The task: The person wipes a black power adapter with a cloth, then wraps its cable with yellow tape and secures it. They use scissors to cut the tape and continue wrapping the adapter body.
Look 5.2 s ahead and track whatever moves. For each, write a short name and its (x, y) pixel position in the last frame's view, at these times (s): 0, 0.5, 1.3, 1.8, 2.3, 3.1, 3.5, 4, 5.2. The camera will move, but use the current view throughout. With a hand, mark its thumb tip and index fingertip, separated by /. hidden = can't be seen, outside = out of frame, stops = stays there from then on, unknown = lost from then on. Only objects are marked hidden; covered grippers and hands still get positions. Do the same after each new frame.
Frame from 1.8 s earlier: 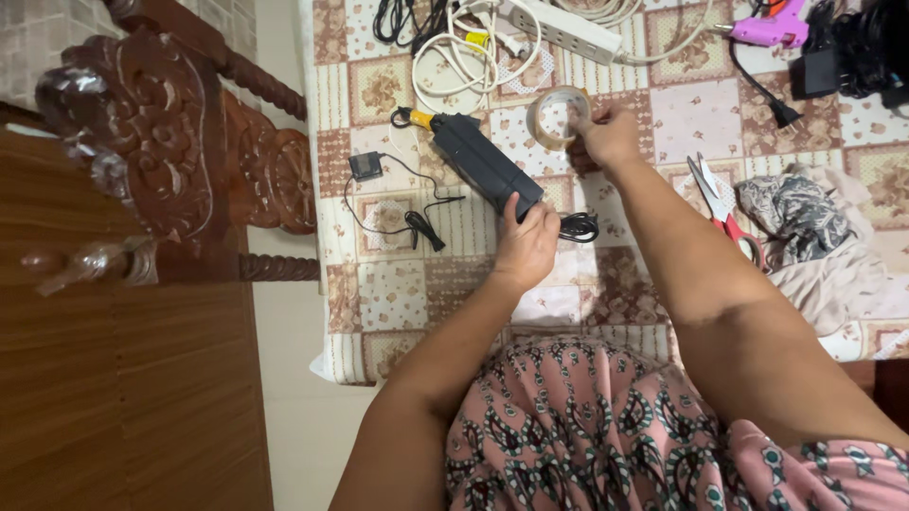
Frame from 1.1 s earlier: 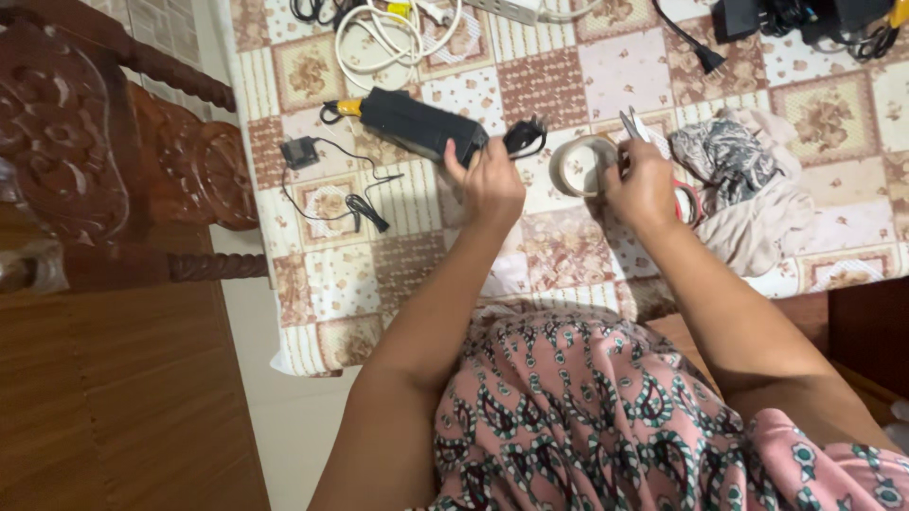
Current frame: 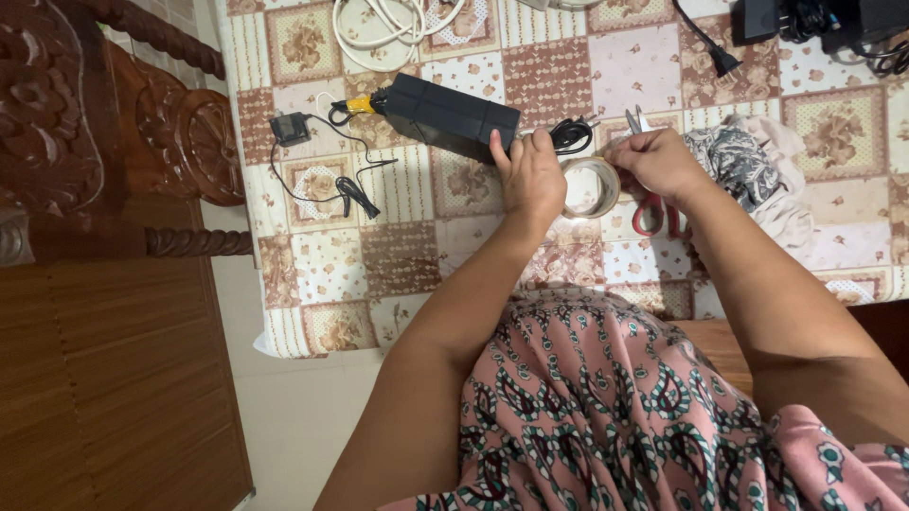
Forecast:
black power adapter with cable: (450, 118) (453, 118) (456, 116) (457, 118) (452, 117) (467, 95) (509, 118) (527, 120) (523, 111)
roll of yellow tape: (587, 187) (582, 191) (586, 191) (585, 191) (587, 179) (641, 120) (633, 131) (657, 133) (650, 136)
left hand: (544, 158)/(547, 140) (549, 154)/(553, 140) (552, 154)/(555, 141) (552, 155)/(555, 142) (546, 154)/(551, 137) (547, 95)/(547, 65) (603, 93)/(597, 78) (643, 110)/(630, 107) (621, 107)/(623, 43)
right hand: (611, 155)/(607, 163) (612, 162)/(616, 167) (620, 148)/(616, 175) (626, 167)/(616, 169) (657, 161)/(646, 158) (705, 102)/(697, 110) (682, 101)/(671, 109) (662, 109)/(659, 112) (707, 125)/(695, 131)

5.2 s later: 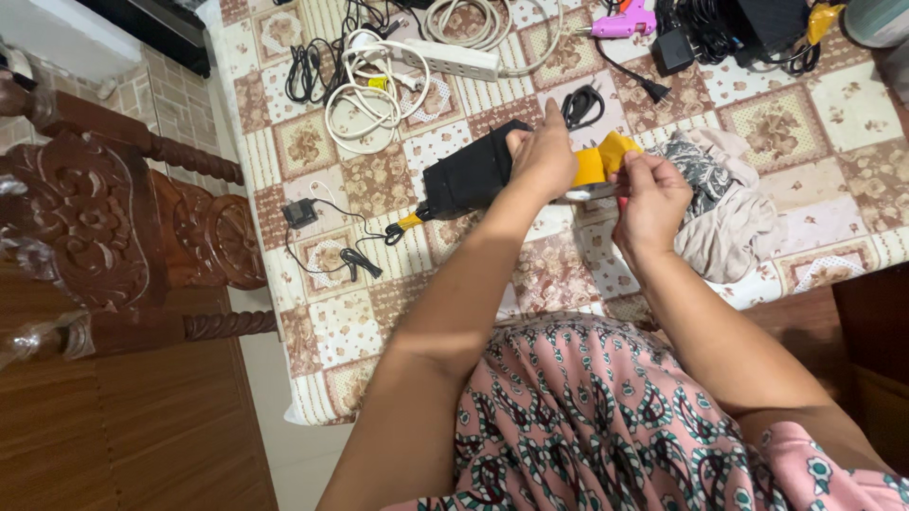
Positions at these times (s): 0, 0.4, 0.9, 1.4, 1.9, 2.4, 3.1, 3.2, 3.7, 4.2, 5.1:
black power adapter with cable: (477, 170) (481, 172) (483, 176) (482, 178) (480, 182) (473, 176) (459, 187) (459, 189) (455, 194) (445, 204) (444, 224)
roll of yellow tape: (588, 172) (589, 168) (587, 172) (585, 176) (583, 180) (605, 173) (556, 146) (561, 144) (547, 157) (539, 165) (539, 205)
left hand: (559, 152)/(549, 101) (574, 159)/(555, 117) (577, 174)/(582, 158) (571, 178)/(567, 152) (570, 164)/(572, 156) (552, 147)/(551, 138) (527, 158)/(531, 157) (528, 160)/(532, 159) (530, 176)/(527, 168) (516, 183)/(494, 175) (527, 250)/(532, 227)
right hand: (634, 154)/(625, 160) (596, 154)/(591, 157) (581, 169)/(583, 165) (584, 193)/(565, 165) (592, 188)/(572, 158) (606, 166)/(614, 156) (561, 174)/(570, 176) (561, 174)/(568, 171) (551, 185)/(560, 188) (544, 190)/(557, 195) (556, 178)/(545, 201)

